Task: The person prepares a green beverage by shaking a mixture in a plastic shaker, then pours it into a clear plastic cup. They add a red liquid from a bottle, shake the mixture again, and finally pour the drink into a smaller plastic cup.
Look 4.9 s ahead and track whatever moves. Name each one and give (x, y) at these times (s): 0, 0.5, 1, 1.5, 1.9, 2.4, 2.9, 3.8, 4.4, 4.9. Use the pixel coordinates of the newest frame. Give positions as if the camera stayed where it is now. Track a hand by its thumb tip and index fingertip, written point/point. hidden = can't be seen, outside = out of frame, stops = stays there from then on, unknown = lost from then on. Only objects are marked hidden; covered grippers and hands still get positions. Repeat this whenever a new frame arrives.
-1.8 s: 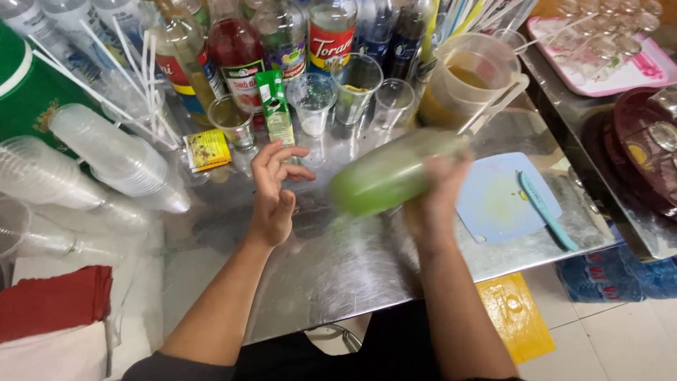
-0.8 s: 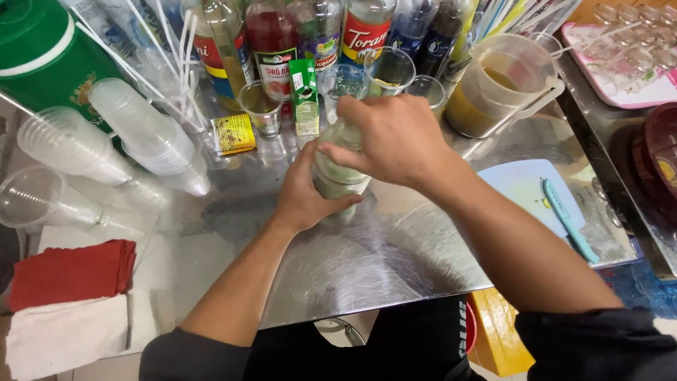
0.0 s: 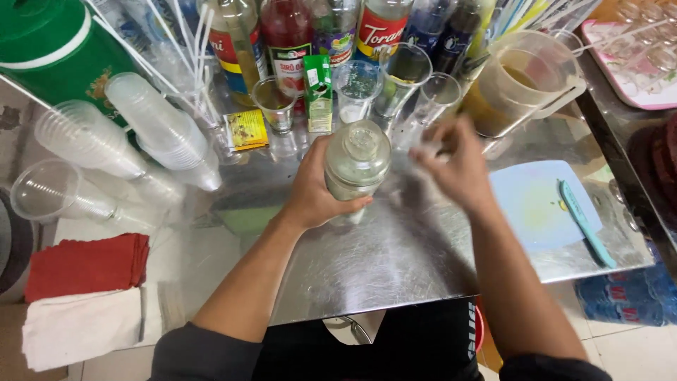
clear plastic shaker body: (351, 180) (350, 177) (350, 187) (353, 181) (351, 175) (347, 169) (305, 152) (284, 151) stops
clear domed shaker strainer lid: (359, 151) (355, 150) (359, 162) (401, 126) (435, 147) (428, 155) (430, 152) (434, 148) stops
small clear shaker cap: (432, 157) (411, 175) (411, 175) (411, 175) (411, 175) (417, 171) hidden hidden hidden hidden
clear plastic cup with white powder: (357, 90) (357, 90) (357, 90) (357, 90) (357, 90) (357, 90) (357, 90) (357, 155) (365, 165) (365, 165)
left hand: (366, 203)/(343, 142) (377, 199)/(340, 137) (362, 219)/(362, 166) (367, 218)/(357, 147) (368, 211)/(350, 145) (314, 193)/(327, 117) (331, 168)/(277, 96) (221, 135)/(239, 92) (170, 132)/(191, 124) (96, 207)/(54, 178)
right hand: (411, 152)/(437, 141) (356, 194)/(391, 111) (344, 201)/(338, 134) (406, 152)/(417, 80) (422, 164)/(456, 109) (408, 180)/(452, 133) (386, 133)/(389, 119) (372, 170)/(376, 167) (410, 211)/(407, 218) (365, 229)/(360, 221)

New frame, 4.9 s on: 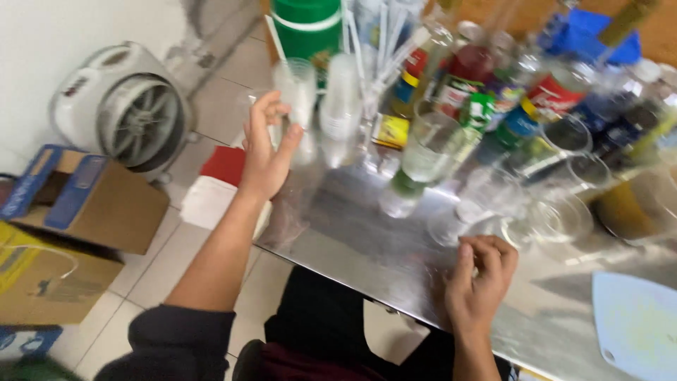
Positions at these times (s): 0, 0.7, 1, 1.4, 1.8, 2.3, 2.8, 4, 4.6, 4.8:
clear plastic cup with white powder: (487, 195) (487, 195) (487, 195) (487, 195) (488, 196) (489, 198) (471, 195) (415, 117) stops
white plastic spoon: hidden hidden (412, 47) (417, 61) (568, 195) (518, 200) (490, 199) (442, 124) (451, 119) (433, 125)
left hand: (298, 126)/(282, 98) (365, 61)/(368, 59) (408, 84)/(392, 80) (429, 13)/(412, 28) (584, 183)/(577, 177) (493, 233)/(468, 169) (469, 204)/(474, 160) (386, 129)/(424, 83) (392, 127)/(426, 84) (392, 128)/(430, 87)
right hand: (469, 246)/(465, 238) (462, 276)/(468, 270) (476, 293)/(478, 290) (520, 305)/(523, 301) (561, 190)/(552, 169) (541, 206)/(530, 199) (499, 211)/(498, 202) (469, 139)/(460, 129) (501, 122)/(473, 118) (463, 135)/(447, 127)

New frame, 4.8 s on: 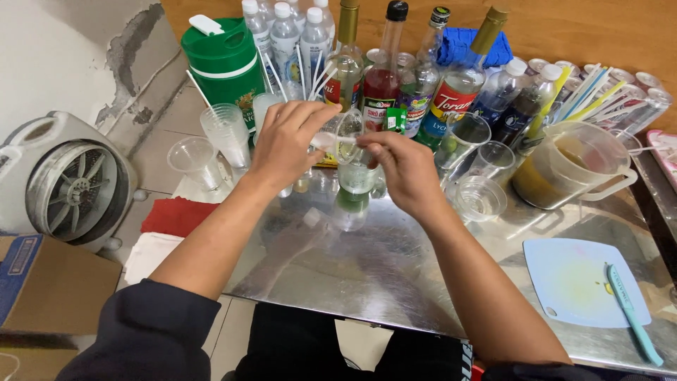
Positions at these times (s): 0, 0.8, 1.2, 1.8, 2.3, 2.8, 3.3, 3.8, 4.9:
clear plastic cup with white powder: (336, 135) (335, 125) (332, 124) (321, 130) (322, 127) (340, 135) (323, 133) (323, 131) (299, 225)
white plastic spoon: (347, 140) (373, 126) (374, 133) (386, 162) (381, 160) (355, 146) (401, 133) (383, 154) (377, 123)
left hand: (319, 148)/(339, 108) (322, 148)/(334, 102) (325, 148)/(334, 103) (315, 153)/(319, 108) (313, 149)/(320, 107) (324, 154)/(339, 112) (315, 155)/(319, 109) (317, 155)/(317, 110) (313, 251)/(294, 213)
right hand: (374, 143)/(359, 139) (414, 127)/(395, 125) (423, 128)/(400, 129) (398, 178)/(394, 171) (396, 170)/(392, 166) (382, 144)/(369, 147) (435, 147)/(419, 145) (399, 170)/(393, 164) (383, 100)/(390, 82)

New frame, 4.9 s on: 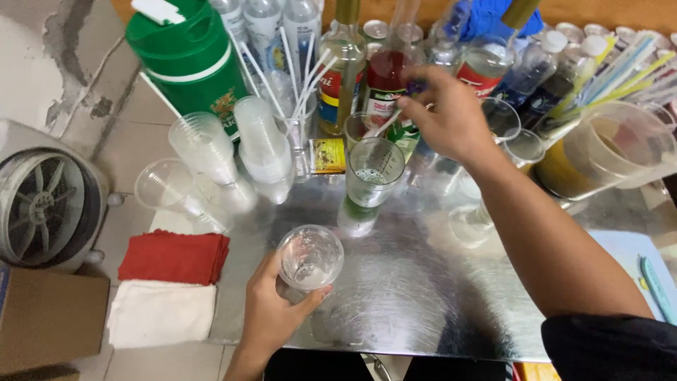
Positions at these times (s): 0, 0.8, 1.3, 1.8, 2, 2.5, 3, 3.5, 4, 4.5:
clear domed shaker strainer lid: (491, 206) (506, 204) (482, 208) (459, 203) (470, 197) (474, 193) (492, 145) (379, 158) (377, 158) (369, 153)
small clear shaker cap: hidden hidden (525, 215) (470, 188) (497, 180) (494, 177) (541, 145) (393, 159) (390, 150) (377, 139)
clear plastic cup with white powder: (309, 261) (442, 238) (437, 213) (438, 219) (443, 218) (447, 218) (450, 215) (443, 224) (436, 232) (441, 223)
white plastic spoon: (387, 124) (381, 137) stops
left hand: (329, 289)/(299, 243) (460, 274)/(435, 221) (448, 235)/(440, 199) (453, 240)/(443, 202) (449, 241)/(440, 198) (454, 241)/(441, 196) (454, 243)/(437, 195) (443, 226)/(435, 187) (450, 244)/(443, 214) (454, 246)/(436, 207)
right hand: (398, 100)/(404, 74) (489, 226)/(550, 188) (471, 234)/(489, 178) (449, 221)/(451, 183) (464, 208)/(474, 172) (468, 188)/(472, 166) (486, 158)/(530, 120) (356, 190)/(389, 140) (359, 185)/(382, 127) (362, 154)/(375, 123)

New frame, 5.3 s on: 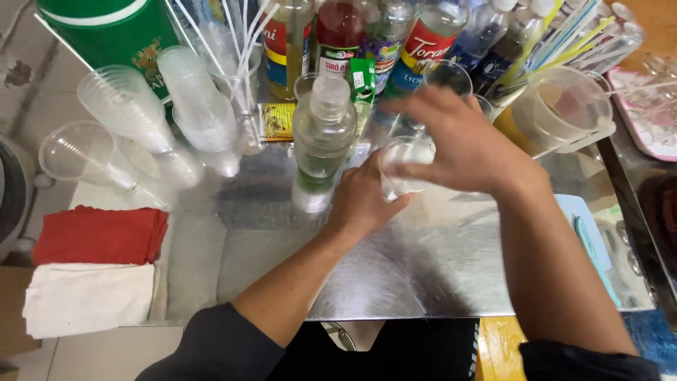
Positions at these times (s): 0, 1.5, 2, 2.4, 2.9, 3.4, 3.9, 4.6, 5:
clear plastic shaker body: (319, 151) (319, 151) (319, 151) (319, 151) (349, 187) (448, 277) (491, 277) (474, 255) (423, 232)
clear domed shaker strainer lid: (326, 116) (326, 116) (326, 116) (326, 116) (313, 164) (398, 276) (439, 270) (415, 238) (362, 220)
small clear shaker cap: (330, 94) (330, 94) (330, 94) (330, 94) (286, 149) (373, 274) (416, 265) (392, 232) (337, 215)
clear plastic cup with white powder: (404, 167) (378, 112) (392, 100) stops
left hand: (410, 196)/(386, 149) (404, 188)/(398, 163) (411, 198)/(415, 184) (359, 140)/(305, 84) (372, 204)/(279, 126) (447, 327)/(367, 260) (476, 339)/(397, 257) (454, 305)/(384, 220) (409, 284)/(336, 210)
right hand: (386, 171)/(380, 107) (361, 116)/(366, 59) (403, 136)/(424, 94) (470, 247)/(484, 233) (429, 302)/(458, 265) (471, 301)/(501, 291) (503, 291)/(537, 286) (494, 268)/(530, 269) (437, 254)/(466, 255)

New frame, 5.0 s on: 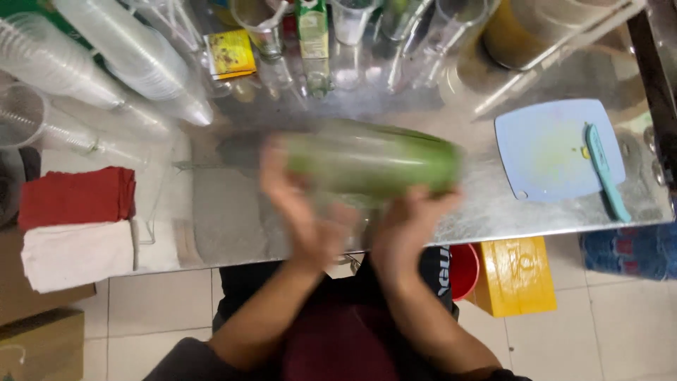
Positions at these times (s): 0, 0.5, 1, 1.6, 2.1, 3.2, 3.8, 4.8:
clear plastic shaker body: (400, 162) (351, 147) (356, 146) (358, 145) (322, 145) (325, 132) (353, 134) (342, 136)
clear domed shaker strainer lid: (323, 156) (274, 158) (279, 150) (291, 158) (241, 154) (244, 150) (295, 123) (343, 115)
small clear shaker cap: (292, 153) (244, 165) (243, 151) (260, 162) (201, 155) (207, 157) (269, 119) (342, 102)
left hand: (351, 220)/(276, 148) (305, 181)/(222, 164) (300, 186)/(218, 144) (333, 216)/(232, 166) (263, 196)/(173, 154) (265, 177)/(187, 152) (338, 171)/(248, 111) (373, 165)/(312, 71)
right hand: (415, 184)/(451, 182) (398, 165)/(403, 152) (359, 153)/(405, 144) (385, 142)/(423, 141) (353, 172)/(378, 144) (371, 159)/(413, 135) (386, 158)/(398, 148) (326, 143)/(344, 55)

